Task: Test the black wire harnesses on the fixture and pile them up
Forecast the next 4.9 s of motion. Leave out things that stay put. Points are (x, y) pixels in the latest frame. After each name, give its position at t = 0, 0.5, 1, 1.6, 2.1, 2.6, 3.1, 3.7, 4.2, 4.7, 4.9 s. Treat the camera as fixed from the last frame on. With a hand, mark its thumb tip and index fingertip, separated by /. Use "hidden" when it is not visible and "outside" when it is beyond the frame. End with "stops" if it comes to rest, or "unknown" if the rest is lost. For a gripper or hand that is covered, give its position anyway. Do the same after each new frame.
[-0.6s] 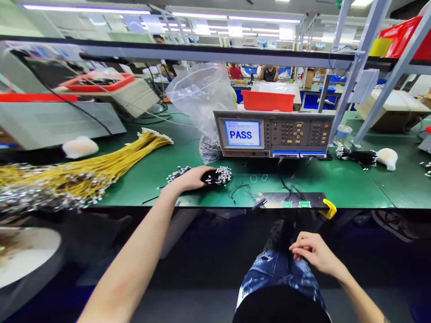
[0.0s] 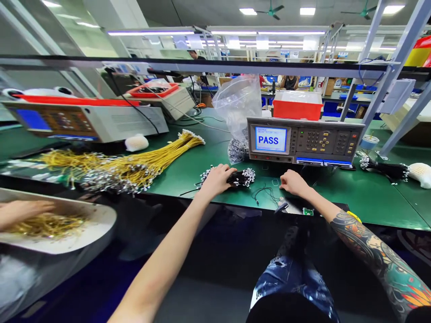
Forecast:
large bundle of black wire harnesses: (229, 179) (232, 171) (231, 168) (235, 169) (232, 172) stops
small bundle of black wire harnesses: hidden hidden hidden hidden hidden (186, 127) (296, 232) (299, 233) (313, 233) (311, 227) (311, 224)
left hand: (231, 180)/(237, 171) (230, 173)/(238, 171) (233, 164)/(241, 166) (243, 168)/(237, 164) unknown
right hand: (281, 186)/(283, 187) (278, 191)/(282, 193) (288, 267)/(294, 271) (307, 254)/(309, 259) unknown

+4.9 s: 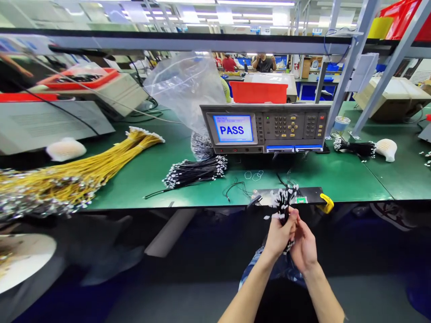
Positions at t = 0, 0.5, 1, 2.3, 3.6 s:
small bundle of black wire harnesses: (284, 215) (307, 228) (319, 225) (331, 205) (319, 220)
left hand: (301, 209)/(296, 221) (311, 247)/(308, 249) (312, 251)/(312, 237) (290, 219)/(289, 213) (300, 252)/(299, 230)
right hand: (298, 216)/(290, 213) (297, 214)/(300, 241) (309, 214)/(310, 241) (323, 191)/(326, 213) (308, 215)/(315, 239)

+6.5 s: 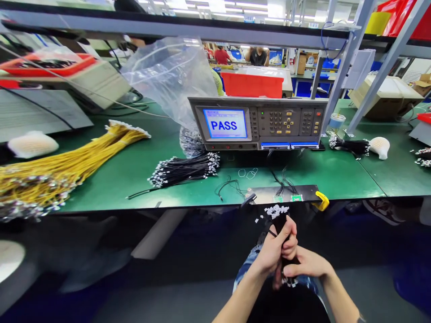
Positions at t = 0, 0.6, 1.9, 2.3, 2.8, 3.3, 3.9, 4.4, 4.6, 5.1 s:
small bundle of black wire harnesses: (283, 244) (279, 243) (254, 230) (264, 228) (265, 228) (266, 221) (268, 222) (269, 221) (267, 222) (264, 227)
left hand: (292, 222)/(292, 232) (290, 218)/(295, 230) (268, 217)/(270, 217) (279, 214)/(283, 223) (281, 213)/(284, 218) (279, 205)/(282, 212) (277, 203)/(281, 209) (280, 199)/(283, 206) (283, 205)/(281, 215) (279, 207)/(281, 211)
right hand: (282, 278)/(280, 267) (293, 212)/(292, 216) (296, 204)/(295, 210) (296, 202)/(295, 209) (296, 201)/(294, 209) (301, 204)/(298, 210) (309, 219)/(305, 223) (304, 215)/(300, 221) (298, 205)/(291, 210) (296, 205)/(292, 210)

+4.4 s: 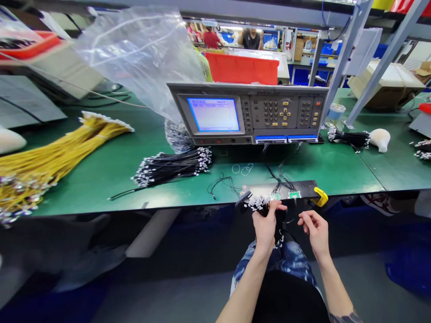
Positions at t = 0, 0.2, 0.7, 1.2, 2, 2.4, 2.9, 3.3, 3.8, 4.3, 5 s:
small bundle of black wire harnesses: (265, 220) (263, 222) (260, 227) (261, 226) (262, 225) (263, 223) (263, 222) (265, 220) (260, 225) (271, 229) (253, 229)
left hand: (277, 197)/(280, 204) (280, 203)/(278, 213) (276, 206)/(278, 209) (277, 207)/(279, 211) (278, 206)/(281, 210) (277, 205)/(280, 209) (277, 202)/(279, 207) (277, 199)/(281, 208) (275, 206)/(276, 212) (283, 217)/(282, 225) (265, 214)/(265, 214)
right hand: (302, 213)/(298, 218) (296, 203)/(289, 208) (294, 203)/(290, 208) (293, 201)/(289, 206) (294, 205)/(290, 209) (293, 200)/(289, 207) (292, 198)/(288, 204) (292, 198)/(288, 204) (294, 211)/(292, 221) (278, 218)/(277, 217) (303, 200)/(299, 204)

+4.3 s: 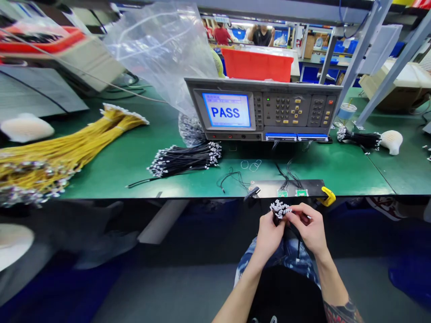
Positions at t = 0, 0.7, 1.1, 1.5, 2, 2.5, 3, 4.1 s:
small bundle of black wire harnesses: (278, 224) (261, 223) (270, 222) (271, 221) (268, 218) (271, 217) (270, 217) (283, 226)
left hand: (290, 213)/(288, 221) (273, 209)/(273, 209) (287, 205)/(283, 208) (288, 202)/(287, 207) (284, 199)/(285, 205) (284, 198)/(286, 205) (284, 198)/(286, 206) (304, 225)/(295, 228)
right hand: (286, 213)/(284, 213) (311, 197)/(306, 201) (301, 197)/(298, 202) (301, 197)/(298, 202) (302, 195)/(299, 200) (301, 195)/(298, 200) (302, 196)/(299, 201) (291, 216)/(289, 216)

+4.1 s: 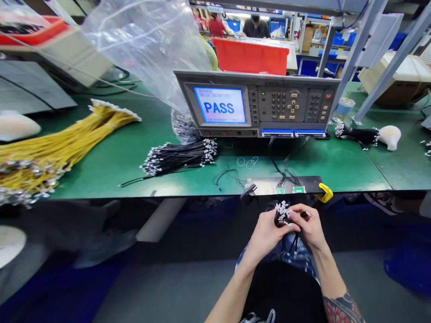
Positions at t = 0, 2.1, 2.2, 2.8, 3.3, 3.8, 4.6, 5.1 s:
small bundle of black wire harnesses: (279, 223) (266, 212) (266, 213) (267, 211) (268, 227) (274, 236) (271, 221) (258, 227)
left hand: (301, 222)/(291, 226) (280, 195)/(281, 202) (280, 195)/(282, 203) (281, 192)/(282, 201) (290, 208)/(289, 213) (296, 220)/(290, 226) (288, 206)/(287, 214) (268, 208)/(272, 210)
right hand: (288, 213)/(286, 214) (298, 192)/(294, 199) (298, 192)/(294, 199) (298, 192)/(294, 199) (306, 201)/(305, 210) (282, 220)/(282, 210) (290, 199)/(287, 201) (297, 194)/(294, 199)

